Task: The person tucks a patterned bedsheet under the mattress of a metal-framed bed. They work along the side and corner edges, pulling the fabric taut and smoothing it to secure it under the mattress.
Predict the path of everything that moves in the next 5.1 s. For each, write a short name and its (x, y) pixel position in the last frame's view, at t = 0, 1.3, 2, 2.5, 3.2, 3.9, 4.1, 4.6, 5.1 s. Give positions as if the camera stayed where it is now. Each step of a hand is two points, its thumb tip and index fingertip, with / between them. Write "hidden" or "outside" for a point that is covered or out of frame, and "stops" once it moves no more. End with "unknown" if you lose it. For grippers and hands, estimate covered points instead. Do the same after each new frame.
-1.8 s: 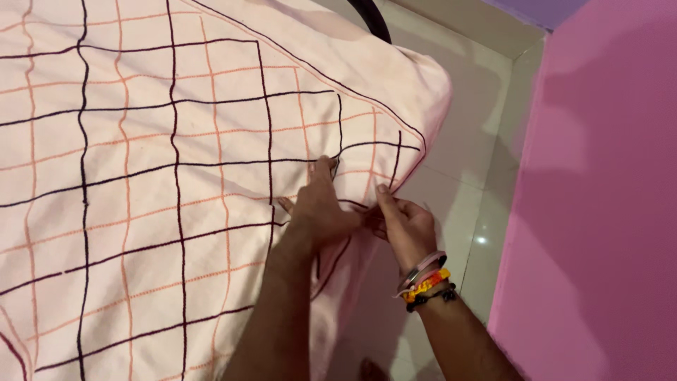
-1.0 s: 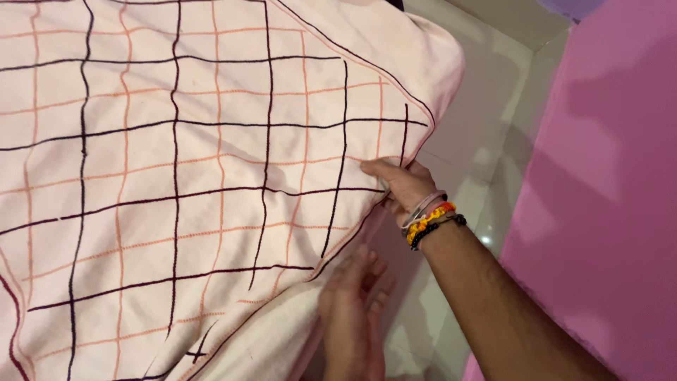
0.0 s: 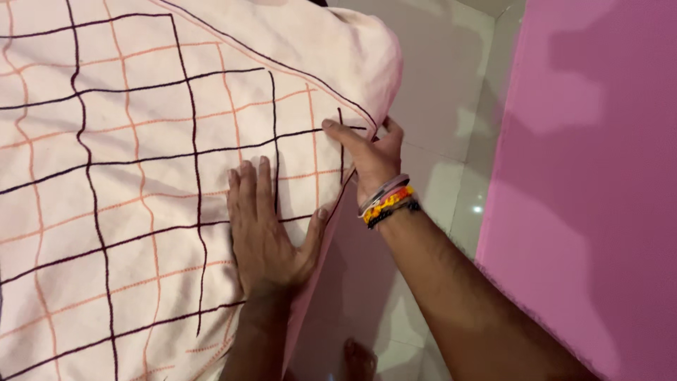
pale pink checked bedsheet: (169, 175) (148, 150) (153, 150) (143, 155) (122, 163) (112, 173) (113, 179) (114, 202) (101, 222)
left hand: (320, 210)/(262, 161) (323, 203)/(265, 155) (323, 203)/(269, 153) (322, 201)/(265, 154) (304, 198)/(257, 157) (272, 198)/(244, 169) (269, 199)/(244, 169) (278, 201)/(251, 173) (293, 281)/(239, 195)
right hand: (327, 123)/(362, 111) (351, 60)/(342, 60) (359, 46)/(341, 55) (322, 155)/(322, 143) (312, 166)/(307, 161) (294, 190)/(292, 190) (300, 194)/(294, 193) (306, 180)/(298, 178) (295, 178)/(287, 181)

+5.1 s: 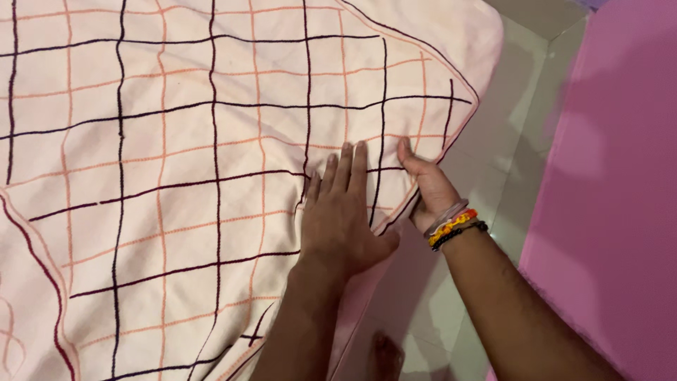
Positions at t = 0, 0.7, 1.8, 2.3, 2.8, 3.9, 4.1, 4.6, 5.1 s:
pale pink checked bedsheet: (224, 153) (212, 164) (196, 167) (199, 162) (188, 158) (178, 161) (173, 171) (174, 180) (150, 181)
left hand: (394, 232)/(355, 144) (382, 216)/(352, 160) (353, 312)/(348, 305) (370, 313)/(362, 311) (345, 284)/(345, 314) (334, 284)/(325, 272) (329, 281)/(323, 265) (319, 267)/(311, 253) (312, 264)/(307, 256)
right hand: (401, 138)/(382, 145) (412, 135)/(383, 144) (362, 236)/(367, 238) (374, 227)/(366, 228) (397, 190)/(385, 191) (359, 214)/(423, 221) (355, 224)/(421, 213) (331, 262)/(389, 259) (334, 259)/(385, 257)

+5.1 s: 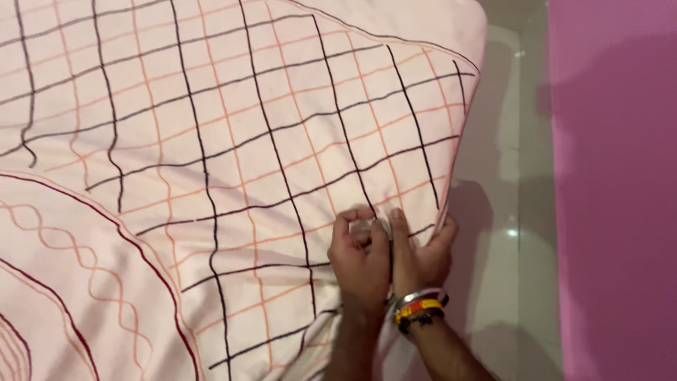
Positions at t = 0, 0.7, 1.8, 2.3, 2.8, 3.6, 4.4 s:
pale pink checked bedsheet: (238, 176) (228, 174) (205, 181) (198, 190) (217, 197) (213, 188) (206, 198)
left hand: (378, 220)/(372, 215) (364, 226)/(360, 222) (373, 243)/(363, 236) (365, 281)/(364, 247) (365, 284)/(356, 263) (374, 314)/(361, 297) (387, 321)/(378, 320)
right hand: (395, 213)/(436, 208) (393, 213)/(435, 214) (386, 257)/(434, 252) (389, 258)/(432, 251) (398, 298)/(425, 256) (394, 312)/(435, 255) (408, 275)/(447, 237)

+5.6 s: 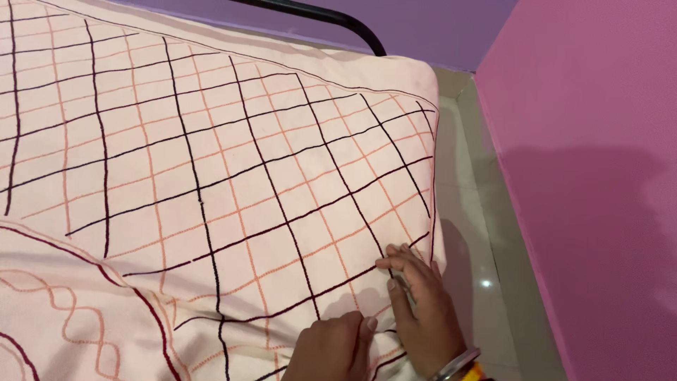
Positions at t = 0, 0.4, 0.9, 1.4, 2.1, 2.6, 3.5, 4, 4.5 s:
left hand: (373, 324)/(357, 339) (375, 354)/(361, 352) (359, 329)/(349, 294) (377, 348)/(351, 320) (378, 336)/(358, 329) (391, 341)/(373, 341) (394, 341)/(375, 340) (400, 340)/(385, 337) (399, 341)/(382, 338)
right hand: (394, 280)/(381, 263) (361, 297)/(350, 284) (372, 304)/(367, 266) (370, 303)/(366, 272) (393, 304)/(390, 292) (410, 290)/(409, 278) (413, 292)/(453, 269) (412, 297)/(436, 267) (414, 294)/(447, 272)

